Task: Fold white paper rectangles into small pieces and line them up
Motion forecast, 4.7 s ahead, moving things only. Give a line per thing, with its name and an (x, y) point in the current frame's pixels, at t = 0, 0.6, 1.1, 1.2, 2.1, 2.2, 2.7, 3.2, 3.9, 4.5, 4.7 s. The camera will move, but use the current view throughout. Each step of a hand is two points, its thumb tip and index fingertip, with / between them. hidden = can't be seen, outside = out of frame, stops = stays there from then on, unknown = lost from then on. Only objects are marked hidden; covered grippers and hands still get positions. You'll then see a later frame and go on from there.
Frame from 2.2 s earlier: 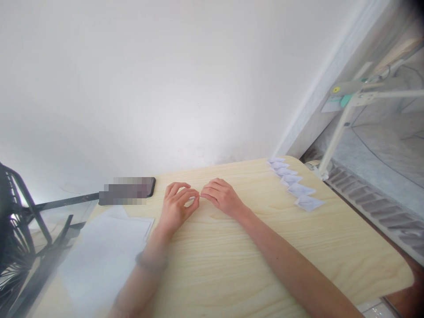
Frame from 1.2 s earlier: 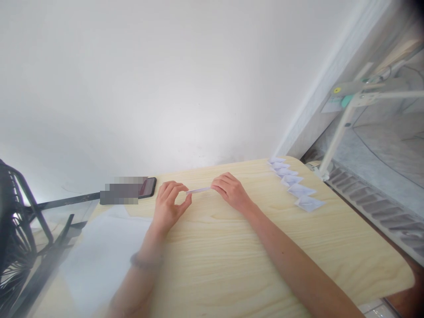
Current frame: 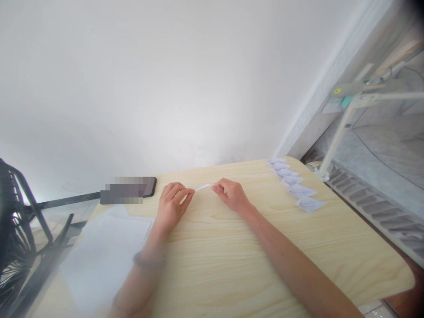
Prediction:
folded white paper: (201, 189) (199, 190) (203, 191) (203, 190) (200, 191) (200, 191) (202, 186) (200, 193) (198, 205) (192, 206) (192, 208)
left hand: (192, 196)/(194, 193) (196, 195)/(196, 182) (197, 196)/(198, 192) (197, 196)/(199, 194) (199, 197)/(200, 191) (198, 197)/(200, 192) (195, 194)/(199, 187) (199, 197)/(201, 191) (201, 197)/(203, 195) (198, 193)/(201, 201) (200, 195)/(201, 200)
right hand: (213, 188)/(217, 192) (212, 188)/(210, 190) (214, 189)/(211, 195) (214, 188)/(211, 192) (208, 192)/(205, 188) (208, 192)/(205, 191) (212, 187)/(208, 186) (209, 193)/(204, 193) (208, 195)/(205, 194) (207, 198)/(204, 197) (206, 199)/(204, 199)

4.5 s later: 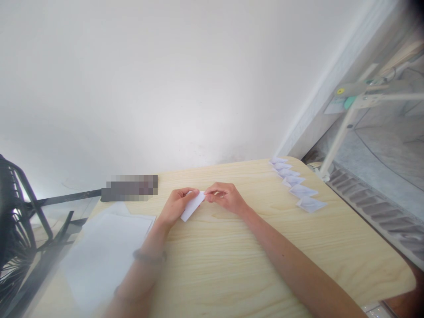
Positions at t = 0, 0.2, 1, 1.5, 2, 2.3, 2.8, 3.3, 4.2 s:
right hand: (208, 197)/(205, 195) (208, 198)/(205, 197) (212, 200)/(213, 206) (209, 199)/(218, 207) (209, 200)/(212, 207) (211, 200)/(211, 208) (210, 201)/(215, 207) (210, 201)/(215, 207) (210, 200)/(210, 207)

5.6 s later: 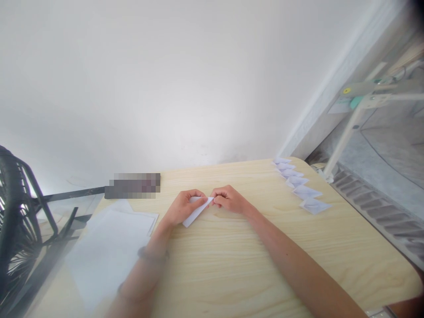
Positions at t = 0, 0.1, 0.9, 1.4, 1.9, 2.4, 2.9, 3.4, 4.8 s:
folded white paper: (198, 209) (198, 210) (202, 201) (202, 201) (204, 183) (205, 185) (206, 183) (205, 186) (206, 187)
left hand: (207, 200)/(207, 203) (207, 199)/(207, 203) (205, 196)/(206, 194) (206, 198)/(207, 194) (198, 189)/(193, 186) (194, 187)/(189, 186) (196, 189)/(192, 183) (197, 190)/(196, 186) (199, 193)/(196, 193)
right hand: (216, 200)/(214, 207) (214, 201)/(214, 207) (218, 196)/(217, 201) (217, 196)/(218, 202) (214, 189)/(212, 183) (213, 190)/(209, 188) stops

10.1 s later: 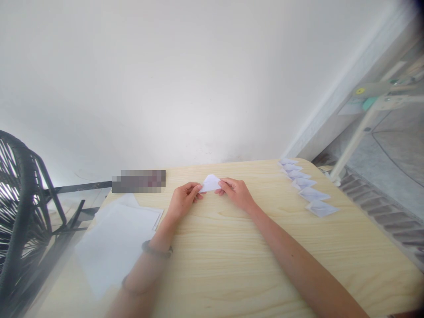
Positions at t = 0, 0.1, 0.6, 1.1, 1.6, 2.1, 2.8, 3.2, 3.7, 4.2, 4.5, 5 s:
right hand: (221, 183)/(215, 184) (221, 183)/(215, 184) (221, 184)/(215, 185) (220, 185)/(215, 186) (221, 184)/(217, 189) (221, 184)/(217, 190) (222, 183)/(217, 189) (222, 184)/(220, 193) (223, 181)/(222, 193) (222, 183)/(219, 192) stops

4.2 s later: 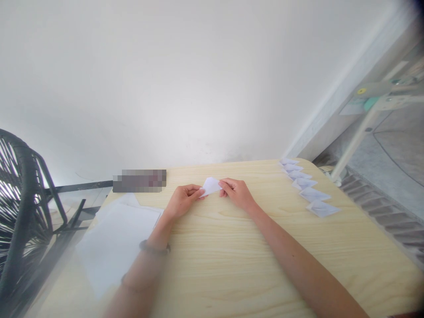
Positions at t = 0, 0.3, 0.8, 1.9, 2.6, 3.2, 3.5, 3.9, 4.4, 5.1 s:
folded white paper: (211, 185) (211, 185) (210, 182) (208, 201) (207, 195) (207, 200) (207, 201) (205, 203) (207, 195) (209, 191)
right hand: (222, 183)/(219, 191) (222, 182)/(219, 191) (223, 182)/(220, 190) (218, 191)/(220, 200) (219, 190)/(219, 196) (218, 191)/(221, 202) (218, 191)/(221, 202) (216, 191)/(220, 202) (216, 197)/(215, 201) (218, 196)/(215, 198)

